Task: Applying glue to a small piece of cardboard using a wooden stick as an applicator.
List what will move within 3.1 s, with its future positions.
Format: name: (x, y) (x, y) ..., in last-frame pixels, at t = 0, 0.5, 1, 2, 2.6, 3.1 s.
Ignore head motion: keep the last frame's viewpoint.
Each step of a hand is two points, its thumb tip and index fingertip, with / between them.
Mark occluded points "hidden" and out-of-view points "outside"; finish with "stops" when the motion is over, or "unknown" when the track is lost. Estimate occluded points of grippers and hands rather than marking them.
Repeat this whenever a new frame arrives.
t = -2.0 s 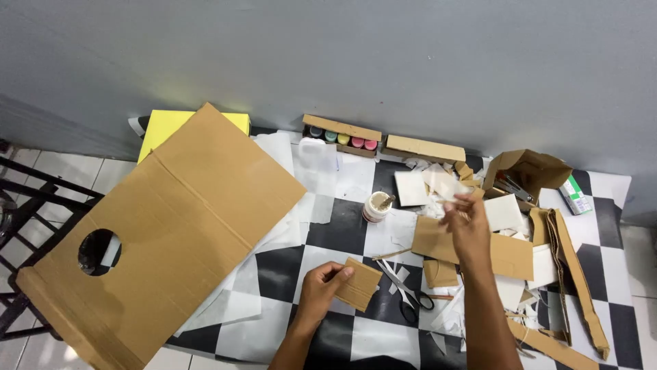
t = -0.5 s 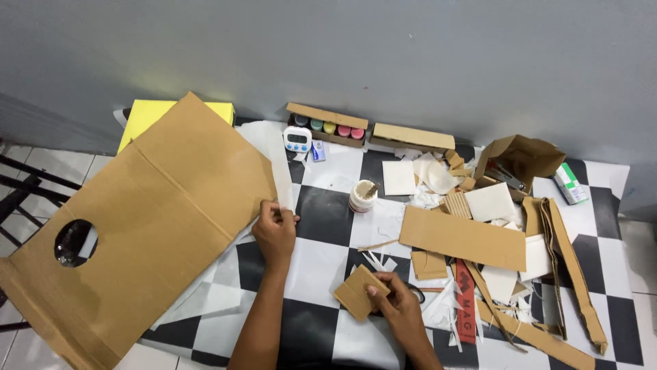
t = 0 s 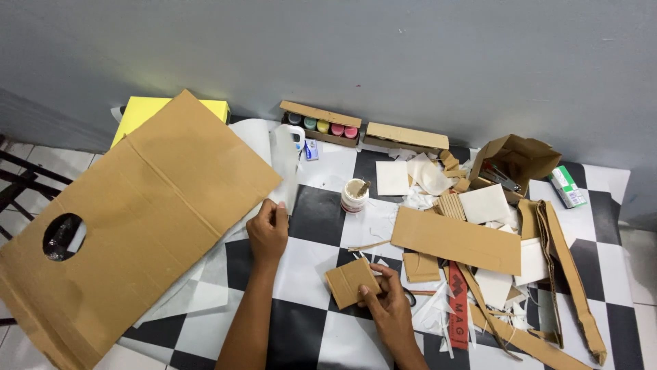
small cardboard square: (352, 283) (357, 274) (359, 228) (260, 192) (268, 204) (275, 213)
large translucent white sheet: (262, 211) (261, 213) (261, 213) (261, 213) (261, 213) (275, 189)
left hand: (281, 205)/(278, 222) (322, 232)/(320, 229) (362, 255)/(358, 199) (259, 189)/(270, 184) (291, 194)/(292, 205) (280, 212)/(277, 220)
right hand: (363, 286)/(369, 267) (372, 278)/(377, 265) (358, 233)/(369, 219) (300, 228)/(300, 206) (267, 164)/(260, 151) (296, 177)/(301, 171)

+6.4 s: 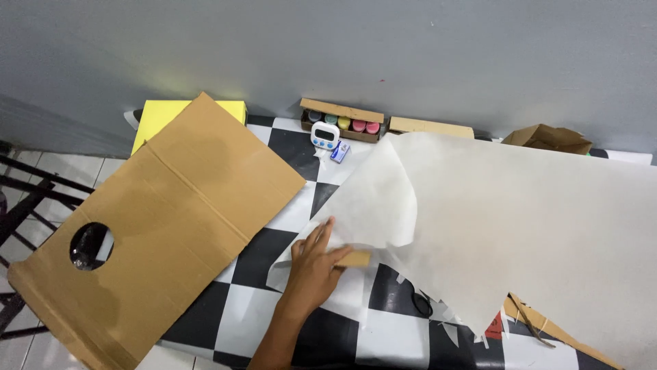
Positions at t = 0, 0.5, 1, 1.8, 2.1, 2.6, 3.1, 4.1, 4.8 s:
small cardboard square: (352, 258) (344, 263) (218, 293) (186, 305) (183, 305) (185, 298) (182, 296) (131, 277) (262, 245)
large translucent white sheet: (493, 231) (500, 239) (396, 266) (308, 273) (318, 275) (329, 273) (329, 274) (322, 258) (305, 258)
white glue jar: (382, 190) (382, 190) (382, 190) (388, 188) (452, 180) (448, 190) stops
wooden glue stick: (390, 186) (390, 186) (390, 186) (396, 183) (462, 174) (462, 185) stops
long cardboard rectangle: (485, 230) (485, 230) (485, 230) (485, 230) (485, 230) (480, 236) (525, 248) (544, 263) (544, 263)
left hand: (339, 266)/(350, 250) (311, 269)/(337, 245) (224, 289)/(231, 268) (171, 318)/(189, 284) (167, 317)/(183, 279) (161, 309)/(183, 273) (157, 307)/(180, 268) (156, 281)/(143, 302) (273, 261)/(290, 263)

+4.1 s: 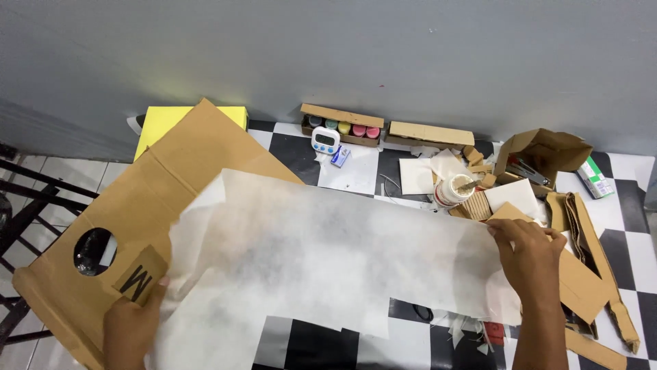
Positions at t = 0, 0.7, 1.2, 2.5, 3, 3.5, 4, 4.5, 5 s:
small cardboard square: (140, 276) (270, 244) (363, 245) (375, 250) stops
large translucent white sheet: (328, 257) (314, 258) stops
white glue jar: (453, 190) (456, 189) (465, 199) (395, 217) (396, 216) (396, 215) (392, 213) stops
wooden glue stick: (469, 185) (471, 184) (480, 196) (406, 223) (406, 224) (405, 228) (403, 227) (404, 221) (430, 216)
left hand: (164, 280)/(150, 301) (280, 260)/(297, 262) (362, 252)/(332, 264) (409, 230)/(398, 201) (407, 229)/(397, 201) (404, 227)/(394, 202) (402, 225)/(390, 201) (401, 223)/(385, 195) (404, 226)/(387, 195)
right hand: (493, 232)/(488, 227) (455, 208)/(491, 175) (459, 208)/(485, 184) (410, 223)/(408, 227) (408, 226)/(405, 230) (408, 231)/(405, 237) (404, 224)/(404, 228) (412, 224)/(412, 228) (461, 220)/(465, 218)

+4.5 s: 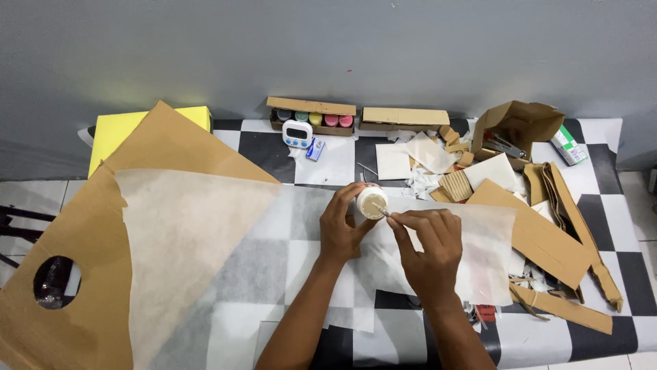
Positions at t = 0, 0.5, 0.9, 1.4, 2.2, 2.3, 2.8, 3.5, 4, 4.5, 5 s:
small cardboard square: (355, 252) (355, 252) (355, 252) (355, 252) (373, 208) (378, 203) (362, 208) (362, 233) (360, 230) (362, 226) (359, 222)
white glue jar: (370, 203) (372, 205) (369, 186) (360, 168) stops
wooden glue stick: (385, 213) (411, 205) (428, 196) (433, 218) (422, 234) (418, 232) (401, 224) (386, 216) (385, 215) (381, 220) (381, 224)
left hand: (383, 214)/(363, 188) (386, 218)/(365, 187) (380, 204)/(358, 171) (344, 204)/(321, 182) (356, 219)/(361, 207) (368, 215)/(365, 199) (339, 192)/(377, 196) (345, 216)/(392, 212) (344, 214)/(390, 214) stops
right hand: (392, 216)/(393, 220) (442, 207)/(446, 204) (465, 201)/(460, 202) (466, 228)/(463, 229) (442, 253)/(438, 243) (437, 251)/(434, 242) (423, 244)/(422, 238) (411, 232)/(413, 223) (410, 230)/(411, 222) (409, 232)/(409, 227) (408, 235)/(409, 229)

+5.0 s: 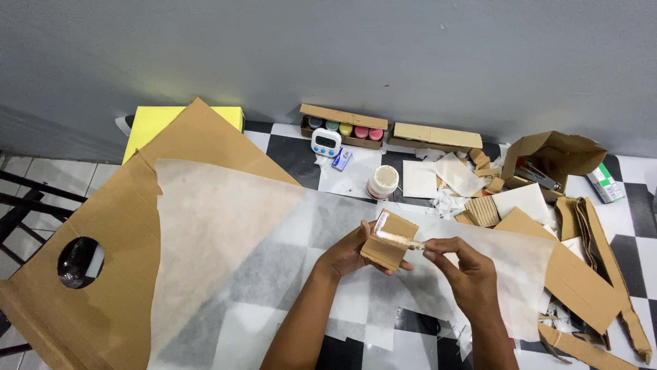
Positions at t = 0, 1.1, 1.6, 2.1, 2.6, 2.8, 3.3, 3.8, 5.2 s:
wooden glue stick: (400, 241) (401, 236) (396, 250) (397, 242) (395, 249) (396, 251) (398, 242) (397, 247) (420, 231)
left hand: (365, 223)/(411, 230) (366, 226)/(412, 235) (364, 222)/(408, 228) (368, 220)/(408, 225) (369, 219)/(407, 223) (367, 219)/(406, 223) (369, 220)/(405, 223) (368, 221)/(403, 220) (361, 236)/(406, 218)
right hand: (428, 255)/(429, 249) (427, 252)/(427, 247) (426, 261)/(424, 257) (423, 260)/(425, 258) (420, 265)/(422, 260) (423, 264)/(425, 259) (424, 260)/(425, 259) (423, 264)/(421, 261) (442, 252)/(444, 246)

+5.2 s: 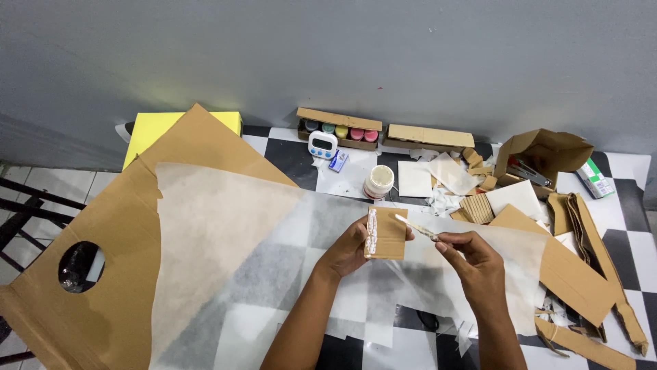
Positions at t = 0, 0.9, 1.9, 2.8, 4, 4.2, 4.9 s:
wooden glue stick: (417, 227) (404, 235) (396, 248) (397, 255) (409, 235) (396, 255) (395, 251)
left hand: (360, 231)/(403, 214) (361, 227)/(403, 222) (362, 222)/(402, 222) (361, 223)/(404, 224) stops
right hand: (439, 247)/(441, 241) (428, 250)/(428, 241) (426, 260)/(425, 251) (425, 259)/(422, 264) (430, 252)/(430, 253) (423, 262)/(422, 263) (423, 260)/(421, 258)

